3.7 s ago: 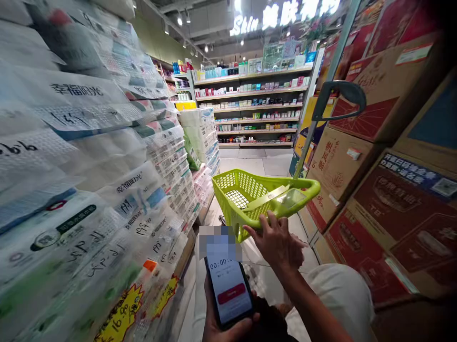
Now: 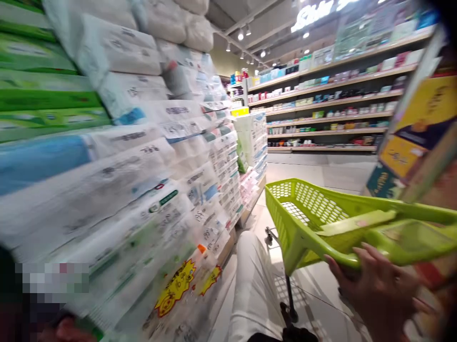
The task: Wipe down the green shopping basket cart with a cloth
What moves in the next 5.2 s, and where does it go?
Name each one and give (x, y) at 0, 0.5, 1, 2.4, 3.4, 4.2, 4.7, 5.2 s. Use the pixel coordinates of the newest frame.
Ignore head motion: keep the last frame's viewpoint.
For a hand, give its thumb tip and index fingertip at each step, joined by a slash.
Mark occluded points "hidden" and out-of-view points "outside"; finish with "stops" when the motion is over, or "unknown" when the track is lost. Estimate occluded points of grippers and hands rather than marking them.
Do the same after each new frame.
green shopping basket cart: (336, 223) (339, 210) (345, 206) (334, 197) (314, 200) (315, 199) (315, 202) (317, 199)
pale pink cloth: hidden hidden (400, 315) outside (388, 200) (392, 187) (395, 187) (385, 213)
right hand: (328, 256)/(350, 248) (329, 250)/(351, 241) outside/(415, 285) outside (378, 189)/(404, 192) (382, 178)/(389, 180) (391, 176)/(399, 176) (380, 204)/(387, 204)

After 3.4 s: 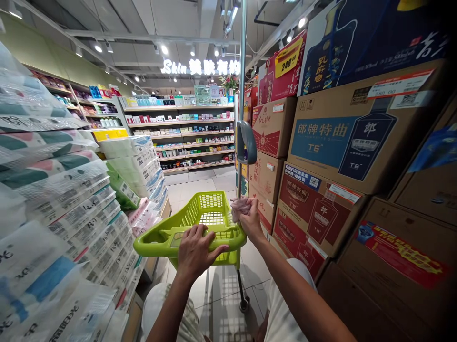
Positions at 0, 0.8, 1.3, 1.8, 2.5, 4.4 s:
pale pink cloth: (241, 208) (239, 199) (240, 199) (242, 217) (252, 231) (258, 233)
left hand: (225, 245)/(214, 241) (227, 250)/(215, 243) (228, 250)/(216, 246) (227, 247)/(216, 242) (225, 247)/(216, 241) (214, 246)/(201, 228)
right hand: (234, 203)/(245, 200) (234, 195)/(237, 194) (237, 193)/(240, 191) (238, 213)/(242, 209) (255, 237)/(247, 224) (265, 221)/(259, 222)

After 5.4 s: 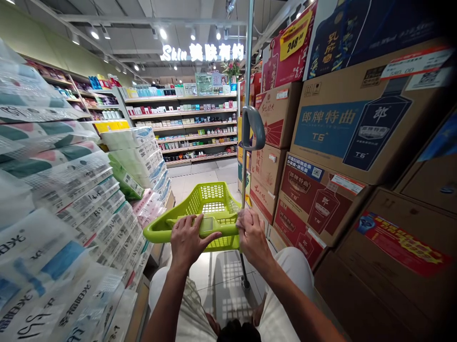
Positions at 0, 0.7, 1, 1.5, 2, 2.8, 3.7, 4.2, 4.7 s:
pale pink cloth: (245, 219) (246, 216) (245, 212) (256, 208) (250, 212) (246, 218) (248, 204) (253, 204) (238, 215)
left hand: (216, 229)/(203, 215) (221, 227)/(207, 212) (225, 228)/(210, 212) (231, 226)/(216, 211) (201, 233)/(201, 213) (201, 232)/(203, 212) (202, 236)/(190, 233) (203, 242)/(200, 233) (194, 239)/(202, 232)
right hand: (244, 218)/(236, 214) (240, 215)/(235, 217) (234, 212)/(233, 216) (240, 215)/(236, 211) (242, 220)/(240, 209) (248, 221)/(259, 209) (243, 209)/(237, 204) (244, 216)/(242, 205) (230, 223)/(239, 211)

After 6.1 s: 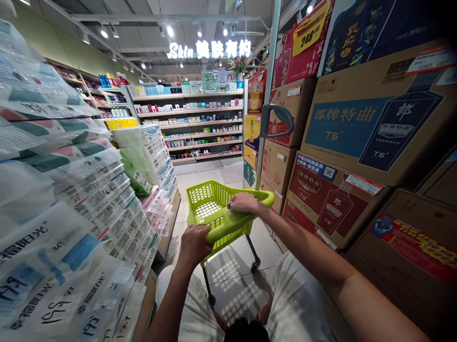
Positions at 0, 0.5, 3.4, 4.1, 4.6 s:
green shopping basket cart: (221, 213) (227, 211) (229, 205) (222, 208) (221, 209)
pale pink cloth: (234, 204) (228, 210) (275, 195) (249, 206) (243, 209)
left hand: (207, 242)/(208, 241) (211, 239)/(212, 239) (231, 237)/(235, 233) (227, 236)/(228, 230) (223, 232)/(223, 222)
right hand: (227, 206)/(231, 212) (225, 216)/(222, 218) (271, 198)/(267, 192) (248, 217)/(243, 215) (237, 219)/(241, 223)

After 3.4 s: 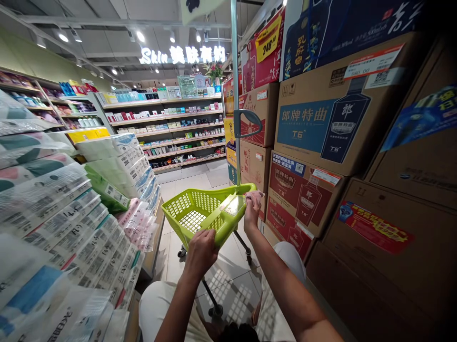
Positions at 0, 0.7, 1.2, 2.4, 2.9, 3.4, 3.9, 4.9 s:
pale pink cloth: (253, 198) (228, 212) (222, 215) (242, 212) (233, 233) (249, 212) (252, 193) (233, 206)
left hand: (212, 246)/(215, 241) (208, 246)/(209, 239) (205, 242)/(204, 231) (210, 236)/(206, 227) (211, 231)/(209, 225) (212, 236)/(208, 227) (210, 239)/(203, 229) (206, 242)/(202, 232)
right hand: (249, 201)/(247, 196) (227, 224)/(223, 221) (217, 227)/(221, 230) (234, 224)/(228, 217) (223, 236)/(234, 222) (245, 213)/(250, 204) (245, 195)/(241, 195) (228, 208)/(225, 210)

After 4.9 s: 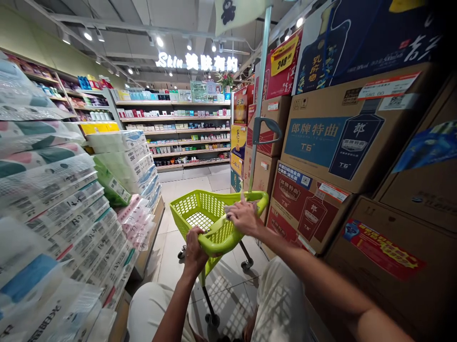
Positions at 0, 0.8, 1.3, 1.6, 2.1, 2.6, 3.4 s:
green shopping basket cart: (213, 219) (213, 218) (212, 218) (210, 224) (206, 226) (202, 228) (201, 227)
pale pink cloth: (238, 210) (251, 214) (258, 209) (266, 212) (264, 211) (263, 212) (265, 221)
left hand: (208, 244)/(204, 233) (222, 238)/(219, 229) (218, 232)/(215, 226) (224, 234)/(219, 229) (222, 230)/(217, 233) stops
right hand: (233, 211)/(229, 214) (253, 218)/(245, 216) (257, 221)/(249, 220) (261, 219)/(254, 218) (251, 219)/(249, 212) (254, 222)/(256, 210) (271, 222)/(270, 217)

